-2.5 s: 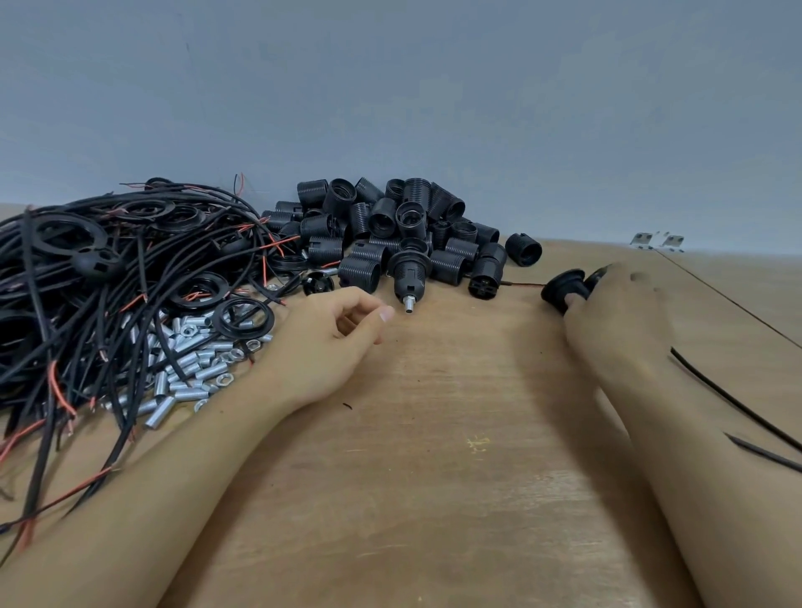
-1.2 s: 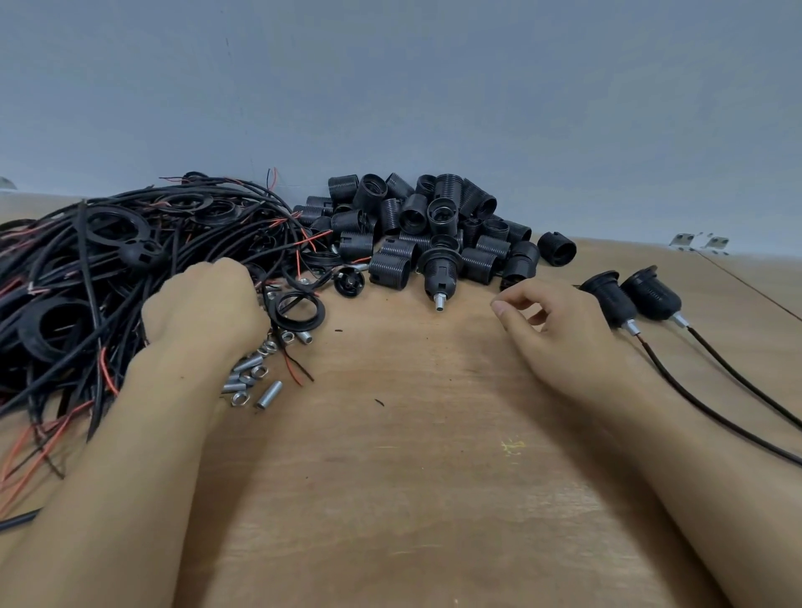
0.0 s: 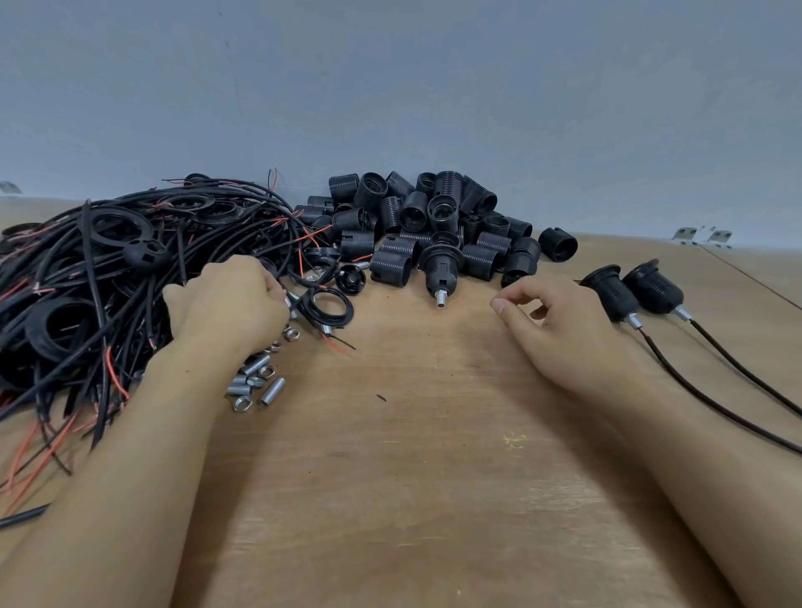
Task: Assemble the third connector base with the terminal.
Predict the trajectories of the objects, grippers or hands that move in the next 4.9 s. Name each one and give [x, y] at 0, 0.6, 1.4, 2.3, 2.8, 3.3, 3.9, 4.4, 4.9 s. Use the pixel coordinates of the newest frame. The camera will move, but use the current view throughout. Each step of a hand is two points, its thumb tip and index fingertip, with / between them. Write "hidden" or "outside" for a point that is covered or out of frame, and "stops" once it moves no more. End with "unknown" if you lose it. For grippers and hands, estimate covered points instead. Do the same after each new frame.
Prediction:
small silver nut: hidden hidden [425, 340] hidden hidden [447, 321] [461, 300] stops
silver threaded tube: hidden hidden hidden hidden [336, 303] [432, 325] [451, 303] stops
left hand: [262, 285]/[274, 295] [277, 268]/[283, 279] [424, 338]/[424, 337] [344, 321]/[329, 316] [341, 306]/[329, 311] [425, 340]/[430, 331] [435, 307]/[447, 311] [435, 309]/[444, 297] [437, 303]/[447, 298]
right hand: [497, 300]/[493, 307] [495, 302]/[491, 309] [435, 356]/[433, 343] [448, 353]/[442, 348] [459, 343]/[463, 340] [451, 326]/[445, 315] [464, 312]/[458, 292] [464, 309]/[455, 296] [460, 316]/[457, 298]

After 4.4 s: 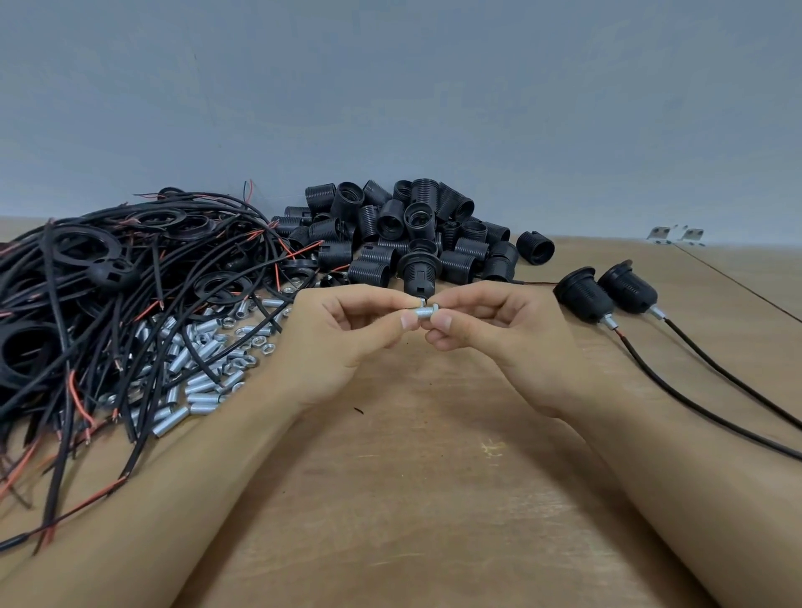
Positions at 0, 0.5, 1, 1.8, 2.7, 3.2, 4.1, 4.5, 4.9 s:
small silver nut: [435, 310] [435, 310] [432, 309] [427, 309] [431, 309] [428, 311] [427, 315] [425, 318] [422, 323]
left hand: [410, 319]/[418, 306] [411, 313]/[421, 307] [409, 311]/[420, 307] [407, 303]/[419, 306] [409, 306]/[426, 317] [408, 308]/[418, 308] [410, 313]/[418, 315] [411, 316]/[420, 317] [414, 320]/[419, 322]
right hand: [438, 318]/[430, 305] [434, 325]/[431, 306] [434, 323]/[426, 301] [431, 322]/[422, 297] [429, 322]/[426, 299] [432, 319]/[425, 313] [484, 277]/[427, 359] [515, 257]/[438, 306] [499, 262]/[434, 305]

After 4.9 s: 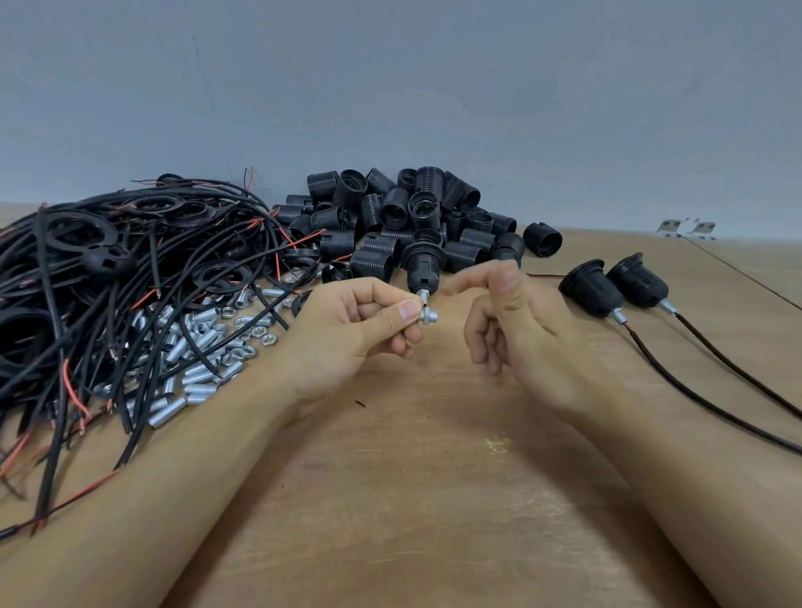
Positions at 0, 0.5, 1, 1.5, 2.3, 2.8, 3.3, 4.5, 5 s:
small silver nut: [426, 315] [437, 314] [447, 313] [457, 313] [465, 310] [448, 314] stops
silver threaded tube: [426, 315] [437, 313] [446, 311] [455, 309] [465, 310] [448, 314] stops
black cap with metal stem: [336, 273] [336, 273] [336, 273] [336, 273] [328, 279] [328, 293] [376, 294] stops
black cable with red wire ends: hidden hidden hidden hidden hidden hidden hidden [266, 255] [243, 228]
left hand: [418, 311]/[422, 314] [425, 325]/[423, 326] [427, 341]/[427, 335] [356, 301]/[335, 245] [322, 320]/[342, 252] [345, 290]/[337, 272] [344, 307]/[372, 283] [274, 255]/[254, 231] [242, 239]/[228, 222]
right hand: [508, 250]/[439, 296] [427, 329]/[420, 334] [434, 344]/[423, 351] [452, 303]/[442, 314] [467, 302]/[469, 304] [453, 309]/[450, 297] [451, 309]/[447, 304] stops

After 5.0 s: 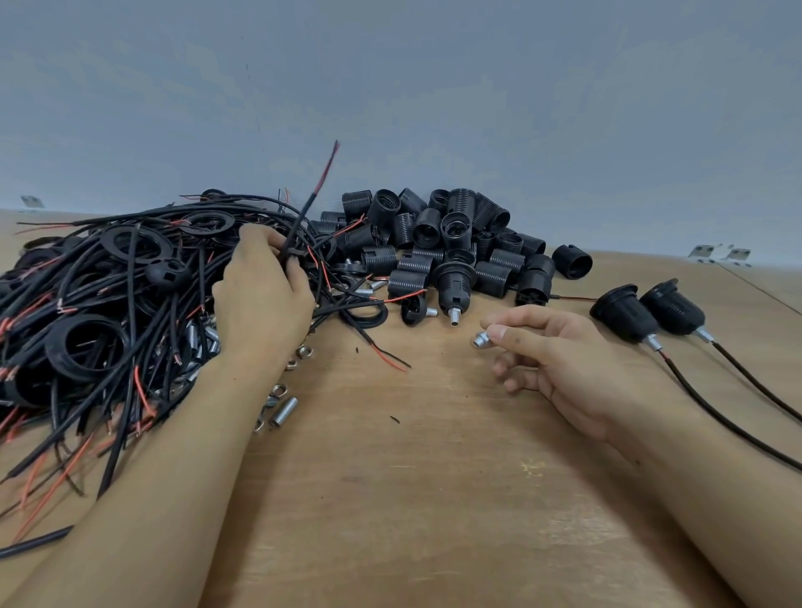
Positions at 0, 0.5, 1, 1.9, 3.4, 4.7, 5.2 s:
small silver nut: [482, 338] [482, 340] [481, 326] [486, 317] [474, 315] [475, 318] [474, 322]
silver threaded tube: [482, 338] [482, 340] [481, 326] [485, 317] [472, 315] [480, 319] [481, 322]
black domed socket cap: hidden hidden [446, 333] [456, 323] [446, 310] [454, 317] [456, 320]
left hand: [287, 255]/[274, 238] [320, 279]/[303, 244] [418, 335]/[458, 316] [448, 318]/[459, 305] [448, 304]/[451, 283] [452, 320]/[456, 296] [453, 325]/[458, 299]
right hand: [486, 333]/[480, 329] [485, 334]/[479, 330] [492, 322]/[484, 318] [498, 314]/[488, 311] [483, 324]/[481, 310] [493, 292]/[480, 333] [494, 291]/[478, 348]

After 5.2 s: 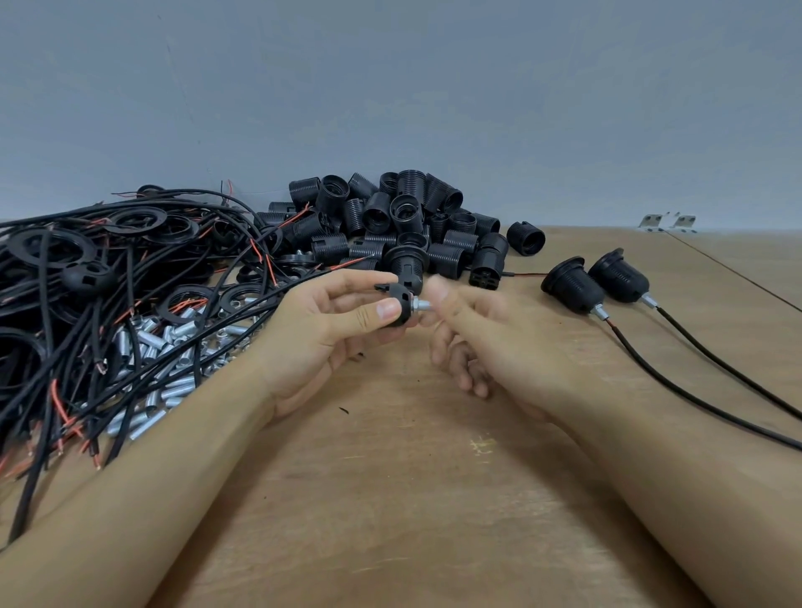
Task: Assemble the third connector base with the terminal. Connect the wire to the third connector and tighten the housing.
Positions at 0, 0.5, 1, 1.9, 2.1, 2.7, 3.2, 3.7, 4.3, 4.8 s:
small silver nut: [415, 305] [415, 306] [417, 308] [413, 308] [417, 305] [443, 285] [446, 283] hidden hidden hidden
silver threaded tube: [422, 305] [418, 306] [426, 309] [416, 308] [419, 305] [446, 285] [449, 284] hidden hidden hidden
black domed socket cap: [397, 305] [398, 305] [400, 308] [397, 308] [401, 307] [428, 283] [432, 280] stops
black cable with red wire ends: hidden hidden hidden hidden hidden [278, 253] [111, 173] [233, 223] [239, 227] [240, 225]
left hand: [393, 310]/[400, 283] [394, 313]/[403, 284] [397, 313]/[406, 287] [392, 308]/[399, 285] [395, 301]/[399, 287] [269, 257]/[262, 248] [121, 145]/[137, 169] [183, 201]/[211, 219] stops
right hand: [430, 272]/[422, 331] [425, 281]/[422, 333] [461, 250]/[431, 331] [420, 295]/[427, 329] [425, 296]/[439, 335] [447, 278]/[452, 312] [449, 279]/[455, 311] [455, 287]/[459, 314] [459, 284]/[461, 311] [456, 289]/[459, 316]

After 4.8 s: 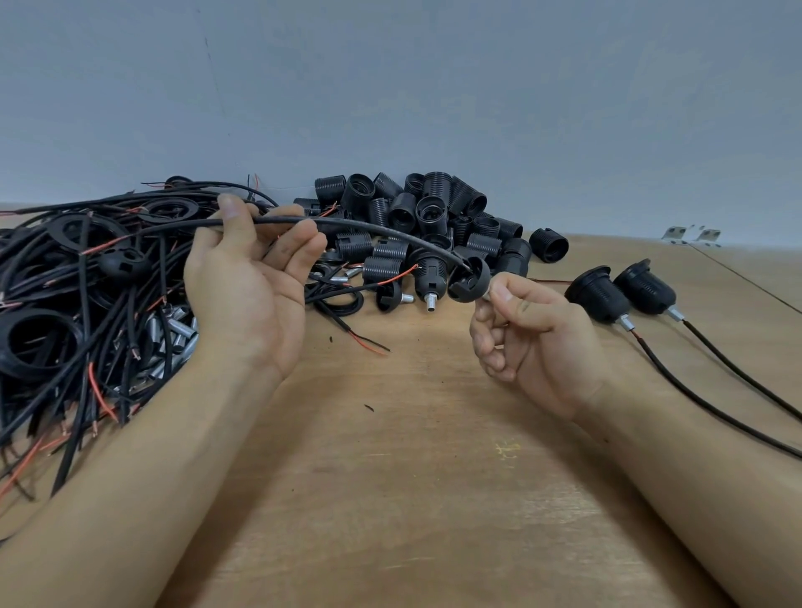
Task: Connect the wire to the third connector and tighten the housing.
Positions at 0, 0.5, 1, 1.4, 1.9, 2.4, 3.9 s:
small silver nut: hidden hidden hidden hidden [469, 287] [445, 318] [496, 396]
silver threaded tube: hidden hidden hidden hidden [472, 288] [450, 320] [502, 398]
black domed socket cap: [469, 278] [470, 276] [470, 277] [464, 268] [447, 280] [426, 312] [476, 388]
black cable with red wire ends: [278, 219] [277, 225] [275, 222] [276, 221] [278, 244] [345, 277] [525, 407]
left hand: [228, 192]/[256, 212] [234, 198]/[259, 214] [236, 195]/[261, 212] [237, 193]/[263, 209] [248, 212]/[261, 236] [387, 265]/[380, 291] [438, 320]/[419, 303]
right hand: [488, 293]/[490, 319] [488, 293]/[491, 320] [486, 292]/[490, 319] [480, 287]/[469, 299] [476, 293]/[469, 304] [455, 329]/[442, 316] [432, 341]/[432, 349]

